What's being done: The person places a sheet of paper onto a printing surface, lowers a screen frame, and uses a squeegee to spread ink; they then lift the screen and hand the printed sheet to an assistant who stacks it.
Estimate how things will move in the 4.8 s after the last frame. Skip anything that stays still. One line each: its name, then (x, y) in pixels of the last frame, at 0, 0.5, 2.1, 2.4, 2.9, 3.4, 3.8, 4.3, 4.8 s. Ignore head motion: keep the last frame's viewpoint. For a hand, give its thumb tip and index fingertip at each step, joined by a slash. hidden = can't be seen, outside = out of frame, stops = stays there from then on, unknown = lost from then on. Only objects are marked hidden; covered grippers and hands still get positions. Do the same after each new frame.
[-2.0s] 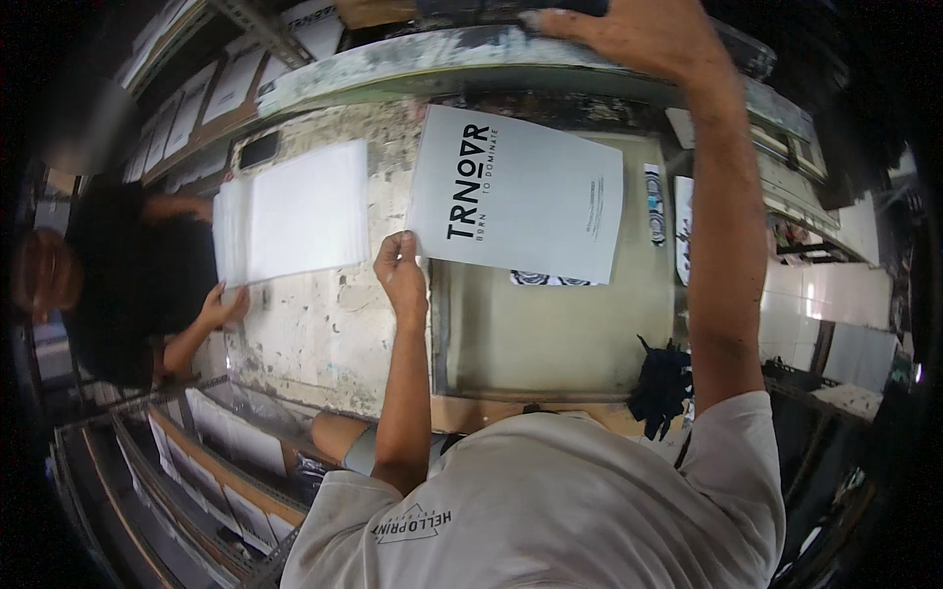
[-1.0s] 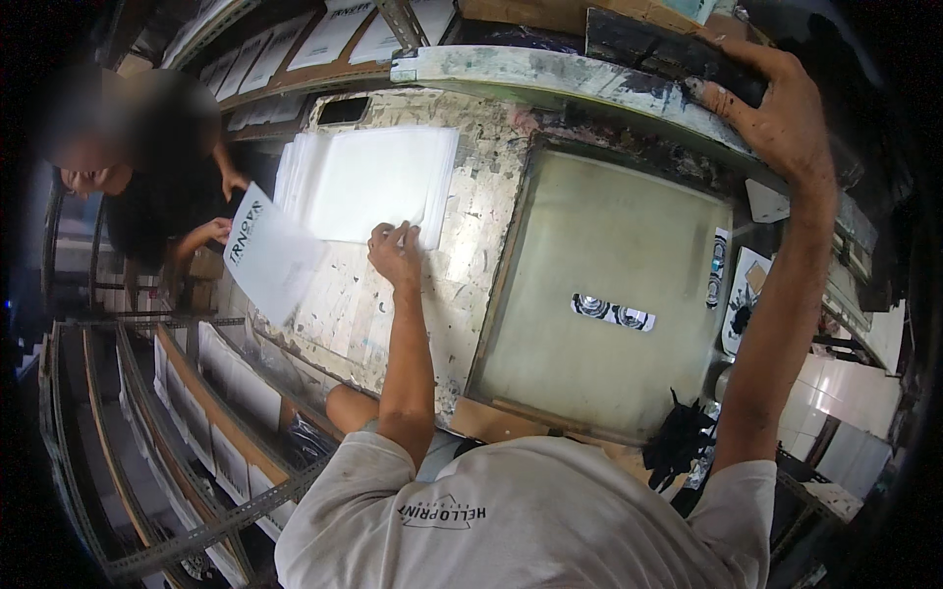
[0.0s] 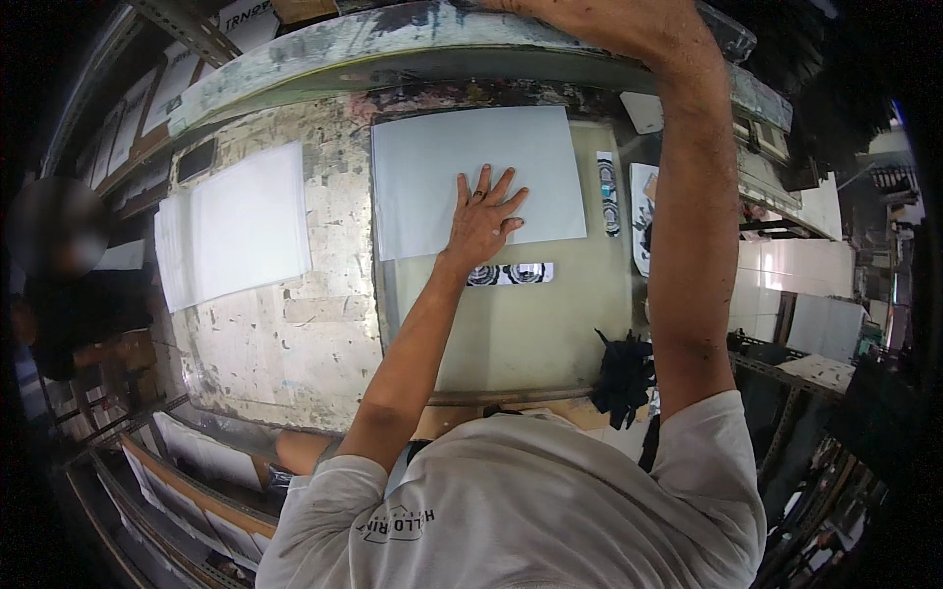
white paper sheet: (477, 180) (503, 193) hidden hidden hidden hidden (509, 196) (515, 196) (417, 210)
paint-stained screen printing frame: (479, 47) (486, 52) (475, 192) (471, 189) (479, 192) (496, 178) (503, 87) (528, 81) (435, 68)
black ink squeegee: hidden hidden (509, 155) (501, 96) (508, 140) (534, 244) (555, 36) (565, 13) outside
left hand: (520, 224)/(525, 193) (545, 247)/(553, 215) (397, 324)/(343, 300) (397, 325)/(343, 301) (382, 323)/(342, 299) (321, 280)/(268, 261) (405, 252)/(381, 250) (420, 245)/(398, 235) (314, 264)/(293, 256)
right hand: outside (471, 7)/outside (502, 173)/(483, 129) (491, 112)/(471, 73) (499, 145)/(471, 126) (502, 275)/(490, 210) (479, 59)/outside (490, 21)/outside (483, 25)/outside

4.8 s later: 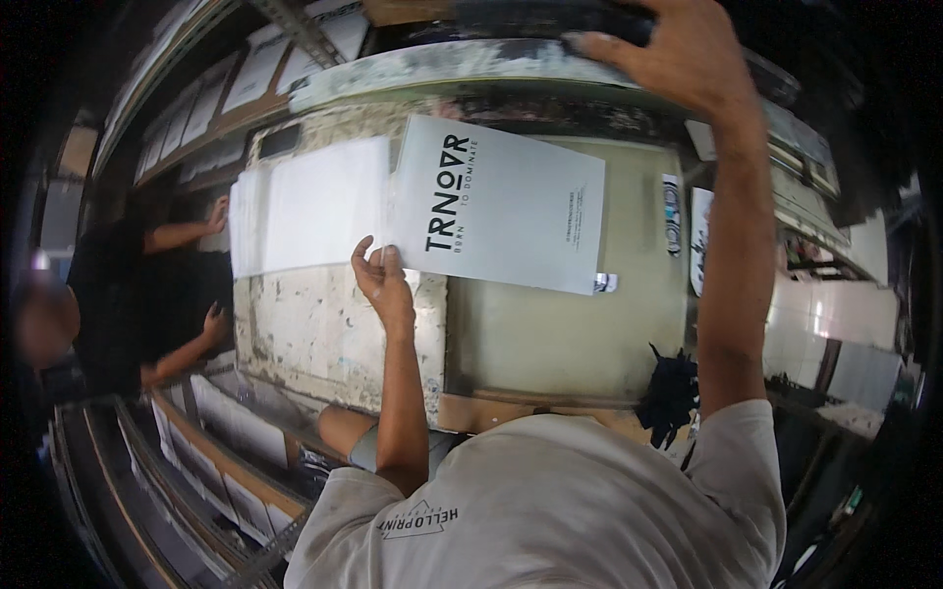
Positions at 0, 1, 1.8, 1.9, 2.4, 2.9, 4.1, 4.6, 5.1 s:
white paper sheet: (501, 206) (173, 213) (173, 213) (173, 213) (173, 213) hidden hidden hidden hidden
white paper sheet: (317, 203) (317, 203) (323, 205) (325, 202) (387, 203) (558, 189) (577, 215) hidden hidden
paint-stained screen printing frame: (538, 77) (504, 62) (498, 60) (505, 59) (507, 51) (563, 65) (558, 133) (557, 202) (554, 200)
black ink squeegee: (597, 24) (585, 13) (577, 11) (578, 13) (582, 8) (618, 18) (612, 88) (590, 278) (583, 151)
left hand: (392, 247)/(372, 237) (393, 231)/(378, 220) (371, 238)/(364, 235) (371, 236)/(364, 234) (447, 229)/(441, 214) (585, 242)/(591, 210) (478, 214)/(417, 172) (456, 308)/(408, 276) (458, 315)/(413, 284)
right hand: (579, 46)/outside (612, 45)/outside (604, 41)/outside (604, 42)/outside (607, 36)/outside (576, 33)/outside (599, 110)/(594, 48) (572, 278)/(559, 239) (573, 163)/(558, 124)

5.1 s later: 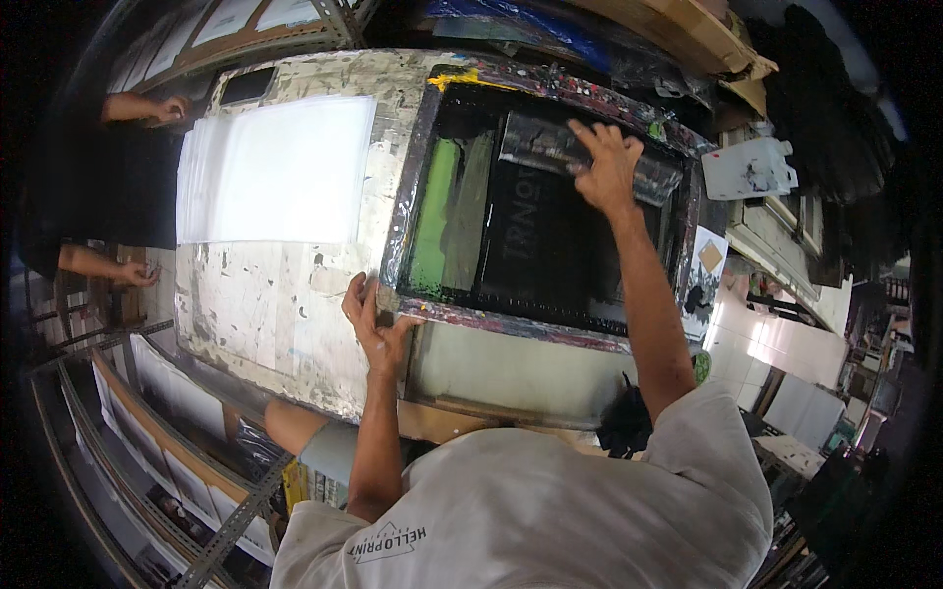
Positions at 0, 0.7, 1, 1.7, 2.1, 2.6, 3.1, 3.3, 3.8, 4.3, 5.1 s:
white paper sheet: hidden hidden hidden (605, 236) (608, 253) (77, 264) (77, 264) (77, 264) (77, 264) hidden hidden
white paper sheet: (286, 172) (286, 172) (286, 172) (286, 172) (286, 172) (286, 172) (291, 171) (286, 172) (454, 207) (573, 209) (614, 265)
paint-stained screen printing frame: (548, 206) (550, 205) (579, 214) (659, 111) (651, 84) (595, 61) (605, 54) (606, 52) (605, 57) (675, 79) (620, 158)
black ink squeegee: (589, 159) (595, 187) (603, 309) (734, 89) (735, 63) (681, 27) (688, 27) (689, 22) (693, 28) (745, 59) (698, 126)
left hand: (425, 316)/(378, 278) (413, 311)/(371, 276) (393, 288)/(339, 252) (469, 252)/(456, 250) (430, 227)/(427, 230) (254, 285)/(230, 295) (330, 218)/(324, 214) (311, 204)/(308, 204) (482, 245)/(481, 216) (588, 260)/(603, 234) (453, 213)/(407, 162)
right hand: (575, 168)/(571, 124) (579, 186)/(559, 158) (579, 318)/(575, 269) (685, 78)/(704, 26) (695, 60)/(719, 16) (693, 63)/(723, 23) (689, 65)/(719, 18) (697, 64)/(730, 20) (698, 59)/(720, 14) (709, 41)/(719, 15) (667, 150)/(692, 83)

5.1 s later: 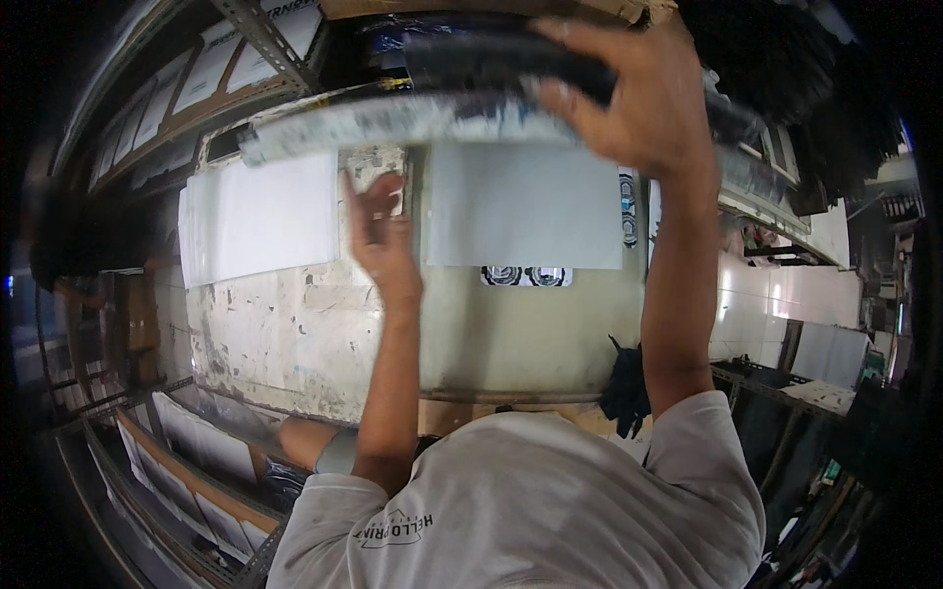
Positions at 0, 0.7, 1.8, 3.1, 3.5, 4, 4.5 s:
white paper sheet: (523, 208) hidden hidden (529, 193) (399, 225) (229, 258) (229, 258)
paint-stained screen printing frame: (501, 118) (501, 195) (511, 194) (554, 71) (516, 62) (478, 62) (471, 59)
black ink squeegee: (560, 68) (534, 252) (541, 205) (598, 26) (587, 22) (549, 7) (540, 3)
left hand: (401, 208)/(358, 175) (413, 313)/(367, 288) (391, 310)/(355, 286) (421, 223)/(425, 230) (289, 274)/(295, 275) (316, 240)/(306, 234) (318, 238)/(311, 239)
right hand: (540, 98)/(541, 36) (524, 261)/(510, 219) (526, 209)/(496, 185) (530, 25)/outside (533, 25)/outside (551, 37)/outside (553, 32)/outside

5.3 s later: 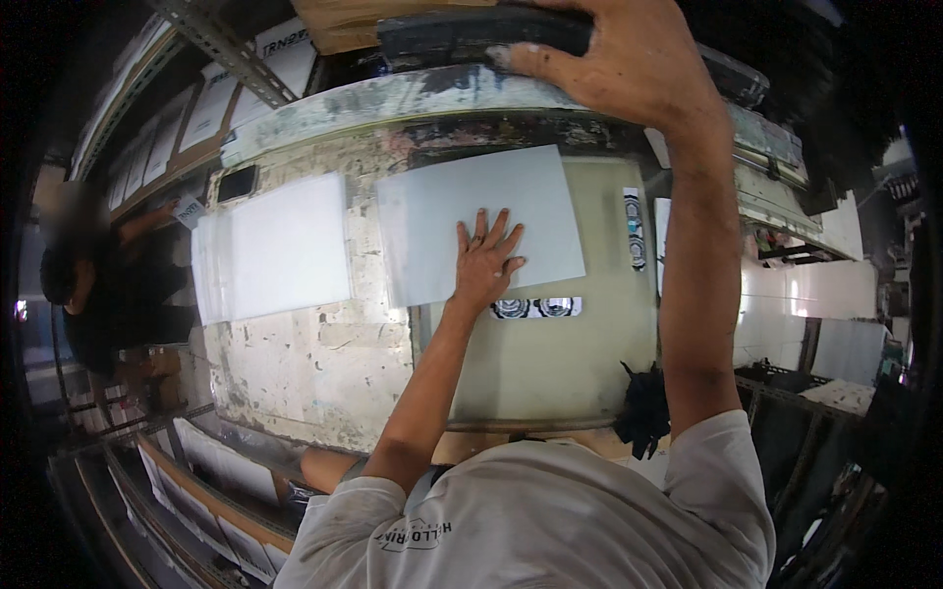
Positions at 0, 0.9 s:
white paper sheet: (480, 225) (530, 231)
left hand: (520, 262)/(518, 229) (577, 282)/(581, 246)
right hand: (507, 70)/(538, 16) (521, 53)/(536, 17)

